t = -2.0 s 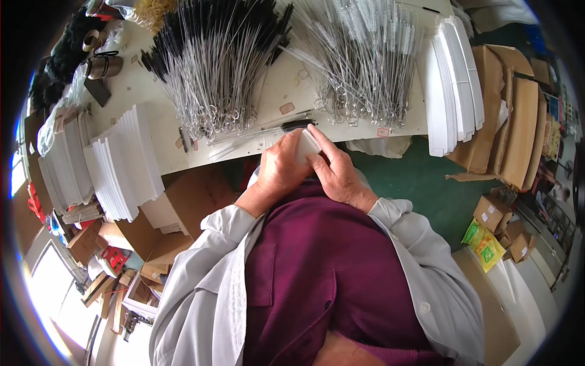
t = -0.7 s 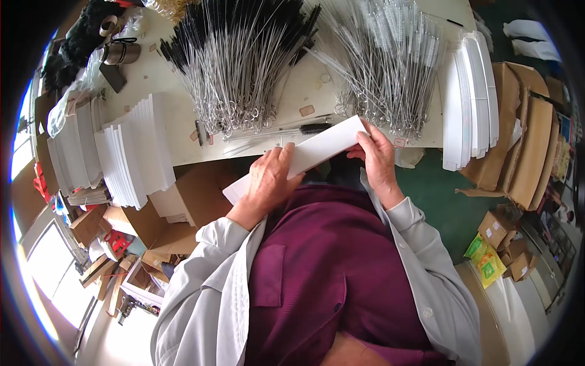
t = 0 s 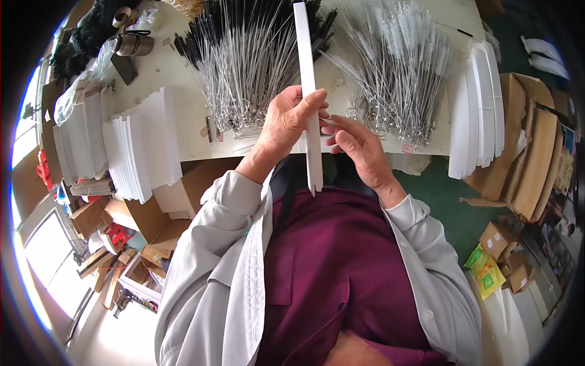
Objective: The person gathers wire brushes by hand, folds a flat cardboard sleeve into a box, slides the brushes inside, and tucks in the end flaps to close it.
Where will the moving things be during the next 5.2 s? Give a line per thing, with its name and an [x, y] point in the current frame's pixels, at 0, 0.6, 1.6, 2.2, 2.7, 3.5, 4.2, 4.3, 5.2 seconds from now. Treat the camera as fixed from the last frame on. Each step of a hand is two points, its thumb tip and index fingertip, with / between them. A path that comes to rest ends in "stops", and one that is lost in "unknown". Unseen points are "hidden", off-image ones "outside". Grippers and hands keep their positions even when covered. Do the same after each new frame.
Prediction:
long white cardboard box: [309, 99] [292, 77] [296, 128] [205, 140] [255, 135] [256, 186] [211, 172] [210, 172] [261, 166]
small bunch of wire brushes: [272, 136] [272, 136] [272, 136] [272, 136] [272, 136] [277, 137] [282, 137] [283, 138] [336, 102]
left hand: [320, 90]/[319, 99] [315, 96]/[315, 85] [269, 160]/[256, 145] [183, 125]/[199, 125] [249, 166]/[233, 151] [260, 196]/[247, 178] [224, 169]/[214, 176] [221, 168]/[213, 166] [277, 186]/[273, 161]
right hand: [338, 134]/[333, 115] [323, 148]/[325, 128] [334, 165]/[323, 159] [279, 171]/[286, 125] [294, 170]/[294, 167] [293, 140]/[290, 124] [302, 137]/[299, 136] [305, 139]/[299, 136] [340, 115]/[335, 114]

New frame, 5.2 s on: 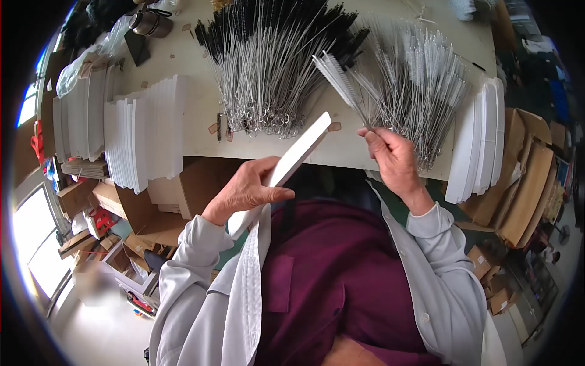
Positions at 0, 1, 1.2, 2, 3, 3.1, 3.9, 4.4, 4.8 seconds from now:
long white cardboard box: [279, 174] [312, 179] [304, 171] [270, 164] [287, 174] [294, 172] [306, 158] [305, 160] [313, 164]
small bunch of wire brushes: [366, 124] [368, 147] [367, 142] [397, 155] [387, 159] [380, 156] [383, 136] [375, 145] [373, 143]
left hand: [295, 197]/[289, 170] [328, 191]/[322, 149] [319, 179]/[315, 146] [299, 174]/[307, 140] [317, 185]/[329, 153] [325, 184]/[339, 153] [334, 164]/[344, 131] [330, 168]/[340, 131] [335, 170]/[341, 135]
right hand: [366, 136]/[358, 133] [352, 149]/[355, 167] [366, 145]/[356, 152] [410, 164]/[402, 152] [390, 164]/[383, 156] [378, 162]/[371, 154] [368, 143]/[368, 117] [378, 143]/[372, 137] [371, 144]/[371, 139]

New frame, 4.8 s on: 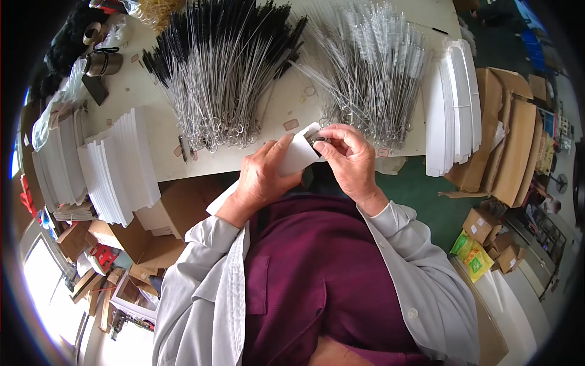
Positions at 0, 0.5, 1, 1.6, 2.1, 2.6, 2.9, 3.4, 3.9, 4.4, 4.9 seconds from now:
long white cardboard box: [270, 170] [272, 172] [276, 170] [285, 168] [292, 168] [291, 169] [291, 175] [291, 186] [291, 186] [291, 181] [291, 180]
left hand: [294, 171]/[292, 136] [294, 170]/[288, 136] [296, 171]/[289, 138] [300, 175]/[296, 135] [311, 174]/[302, 140] [308, 177]/[300, 136] [307, 182]/[304, 143] [306, 194]/[307, 156] [307, 195]/[308, 155] [307, 187]/[303, 148] [305, 187]/[302, 149]
right hand: [323, 139]/[323, 133] [315, 145]/[322, 133] [313, 145]/[319, 130] [323, 154]/[313, 144] [319, 147]/[315, 135] [319, 148]/[320, 134] [318, 155]/[314, 149] [316, 174]/[314, 168] [321, 162]/[328, 160] [314, 163]/[318, 161] [322, 158]/[328, 157]

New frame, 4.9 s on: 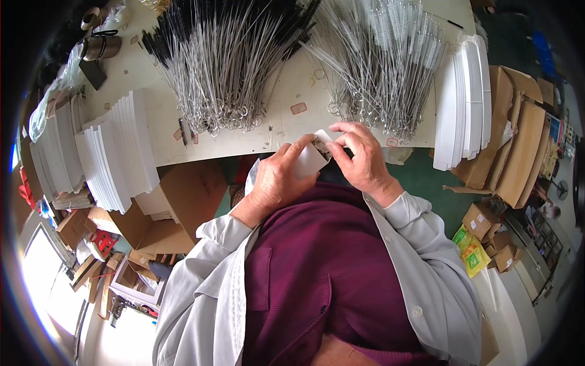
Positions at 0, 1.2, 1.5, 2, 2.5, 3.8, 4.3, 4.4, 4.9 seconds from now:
left hand: [312, 175]/[311, 134] [312, 177]/[310, 137] [312, 177]/[311, 137] [313, 179]/[312, 139] [313, 175]/[311, 134] [313, 168]/[307, 137] [308, 168]/[297, 139] stops
right hand: [332, 145]/[338, 144] [318, 155]/[317, 142] [320, 152]/[321, 144] [325, 151]/[329, 149] [323, 147]/[321, 137] [316, 147]/[314, 143] [311, 152]/[311, 146] [309, 152]/[310, 147] [314, 146]/[315, 147]

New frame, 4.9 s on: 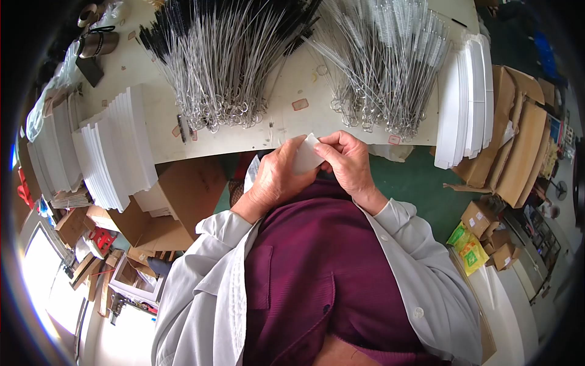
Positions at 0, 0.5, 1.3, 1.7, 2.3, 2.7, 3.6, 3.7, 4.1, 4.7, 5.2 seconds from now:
left hand: [312, 166]/[303, 137] [313, 169]/[305, 137] [311, 163]/[300, 132] [309, 160]/[298, 130] [309, 164]/[299, 134] [308, 171]/[301, 139] [310, 180]/[305, 147] [311, 180]/[306, 147] [309, 177]/[304, 142] [307, 175]/[304, 142] [304, 176]/[298, 144]
right hand: [317, 144]/[318, 144] [320, 144]/[319, 149] [314, 145]/[314, 141] [307, 147]/[309, 122] [303, 149]/[302, 124] [306, 145]/[302, 134] [313, 146]/[308, 146] [312, 147]/[307, 146] [312, 146]/[307, 142] [314, 146]/[309, 141] [305, 169]/[306, 147]

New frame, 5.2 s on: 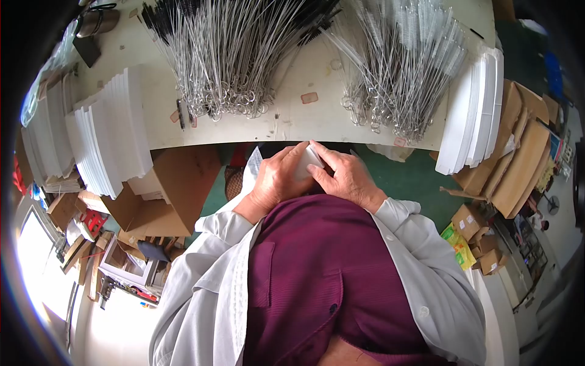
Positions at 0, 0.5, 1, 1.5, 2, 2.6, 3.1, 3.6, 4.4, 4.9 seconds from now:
long white cardboard box: [296, 168] [287, 173] [288, 175] [289, 174] [286, 176] [285, 175] [287, 169] [290, 162] [279, 161] [308, 159]
right hand: [312, 167]/[314, 144] [317, 149]/[315, 153] [321, 150]/[320, 152] [321, 153]/[320, 150] [318, 160]/[313, 145] [306, 176]/[309, 147] [295, 185]/[307, 135] [297, 173]/[305, 134] [325, 131]/[318, 117] [359, 96]/[342, 106]

